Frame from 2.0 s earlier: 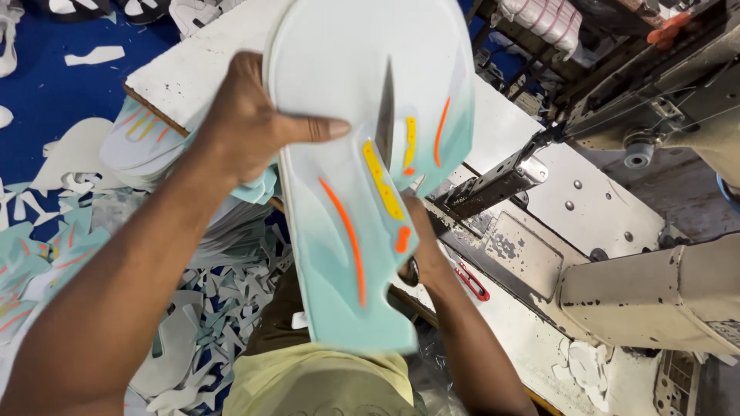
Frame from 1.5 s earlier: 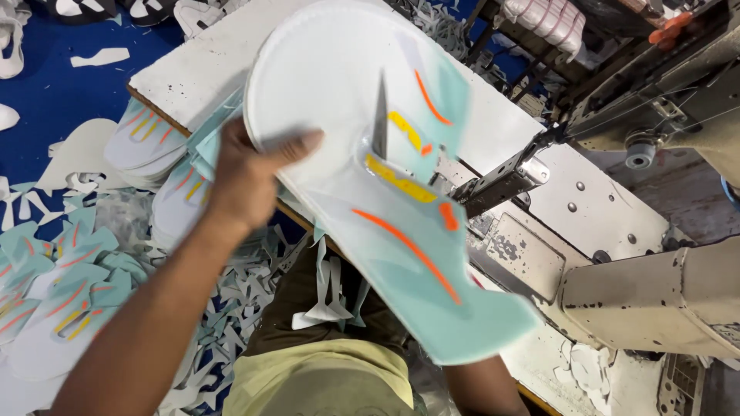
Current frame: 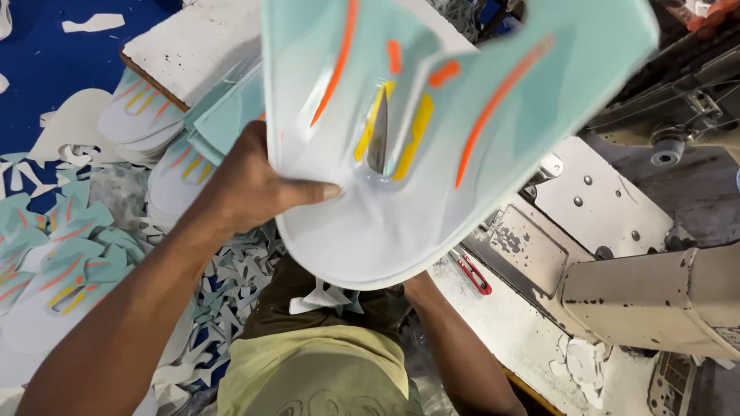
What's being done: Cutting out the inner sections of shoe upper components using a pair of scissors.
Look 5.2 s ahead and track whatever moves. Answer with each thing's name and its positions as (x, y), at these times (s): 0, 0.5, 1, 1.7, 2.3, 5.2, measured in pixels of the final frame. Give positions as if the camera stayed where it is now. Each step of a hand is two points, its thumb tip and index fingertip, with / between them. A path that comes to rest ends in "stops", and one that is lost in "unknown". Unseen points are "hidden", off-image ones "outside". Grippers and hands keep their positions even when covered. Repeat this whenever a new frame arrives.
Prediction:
large black-handled scissors: (380, 179) (389, 183) (386, 179) (386, 158) (386, 133) (398, 237)
white and mint shoe upper: (399, 133) (381, 142) (369, 137) (366, 144) (369, 161) (46, 360)
left hand: (337, 193)/(329, 138) (349, 166)/(340, 134) (341, 158)/(332, 133) (349, 174)/(342, 149) (352, 193)/(338, 142) unknown
right hand: (392, 240)/(378, 238) (381, 245)/(374, 228) (379, 241)/(367, 222) (366, 227)/(362, 214) (373, 203)/(371, 191) (391, 266)/(400, 271)

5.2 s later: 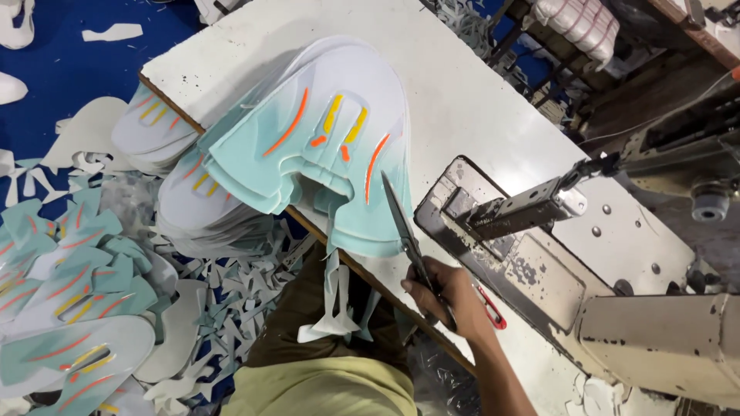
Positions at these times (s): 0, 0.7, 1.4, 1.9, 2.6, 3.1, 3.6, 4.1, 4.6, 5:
large black-handled scissors: (414, 254) (414, 277) (420, 225) (412, 206) (412, 196) (412, 192) (420, 222) (417, 231) (415, 237) (413, 246)
white and mint shoe upper: (330, 139) (337, 132) (367, 105) (363, 112) (366, 112) (362, 119) (391, 144) (399, 147) (408, 162) (405, 177)
right hand: (405, 284)/(415, 289) (401, 307)/(402, 300) (401, 266)/(392, 242) (383, 273)/(388, 238) (411, 246)/(402, 246) (407, 223)/(395, 221) (413, 283)/(398, 249) (400, 274)/(401, 270) (398, 284)/(395, 276) (401, 291)/(394, 275)

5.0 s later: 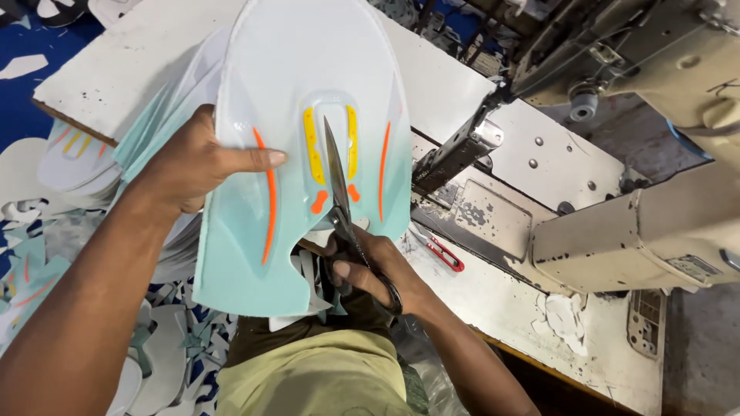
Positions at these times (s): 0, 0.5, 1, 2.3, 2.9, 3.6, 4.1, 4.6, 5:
large black-handled scissors: (343, 220) (359, 208) (362, 206) (359, 192) (354, 180) (340, 168) (329, 170) (329, 172) (313, 207)
white and mint shoe upper: (318, 156) (333, 138) (334, 138) (332, 160) (317, 181) (322, 183) (334, 171) (338, 170) (322, 184)
left hand: (277, 159)/(278, 125) (292, 146)/(288, 113) (298, 149)/(292, 132) (301, 175)/(301, 140) (299, 168)/(298, 139) (283, 173)/(276, 123) (257, 184)/(244, 143) (265, 197)/(247, 157) (225, 181)/(224, 140)
right hand: (339, 264)/(334, 253) (356, 266)/(341, 238) (359, 270)/(339, 239) (345, 240)/(343, 234) (340, 237)/(337, 220) (331, 239)/(328, 220) (306, 239)/(299, 235) (306, 243)/(303, 250) (331, 272)/(325, 249)

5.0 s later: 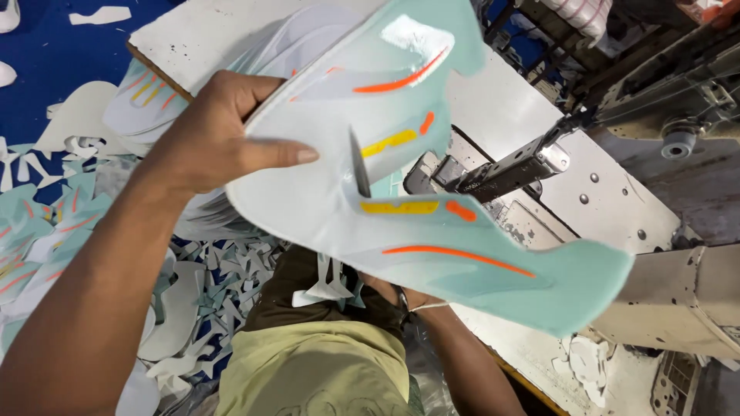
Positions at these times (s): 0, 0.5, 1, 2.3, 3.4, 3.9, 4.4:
large black-handled scissors: (365, 199) (377, 182) (384, 171) (389, 170) (394, 161) (394, 158) (394, 176)
white and mint shoe upper: (393, 179) (387, 134) (372, 124) (381, 138) (384, 172) (389, 195) (375, 204)
left hand: (304, 157)/(311, 118) (325, 188)/(323, 151) (342, 174)/(332, 140) (354, 167)/(340, 126) (363, 202)/(346, 155) (344, 212)/(339, 155) (319, 173)/(326, 140)
right hand: (369, 266)/(369, 243) (362, 266)/(371, 233) (373, 259)/(375, 227) (404, 260)/(402, 238) (420, 260)/(417, 241) (416, 249)/(411, 231) (414, 248)/(409, 232)

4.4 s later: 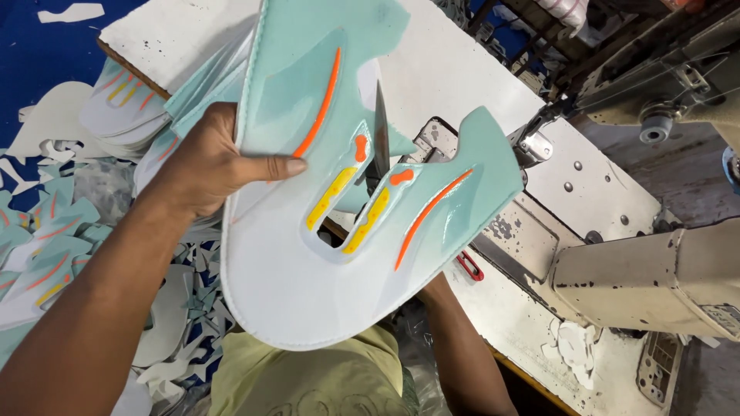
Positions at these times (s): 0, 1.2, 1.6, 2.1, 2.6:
large black-handled scissors: (380, 173) (386, 195) (341, 271) (354, 249) (366, 219)
white and mint shoe upper: (347, 202) hidden outside stops
white and mint shoe upper: (220, 92) (220, 92) (298, 121) (313, 73) (247, 78)
right hand: (402, 245)/(397, 229) (372, 222)/(375, 231) (344, 306)/(355, 303) (347, 291)/(343, 271) (354, 265)/(353, 229)

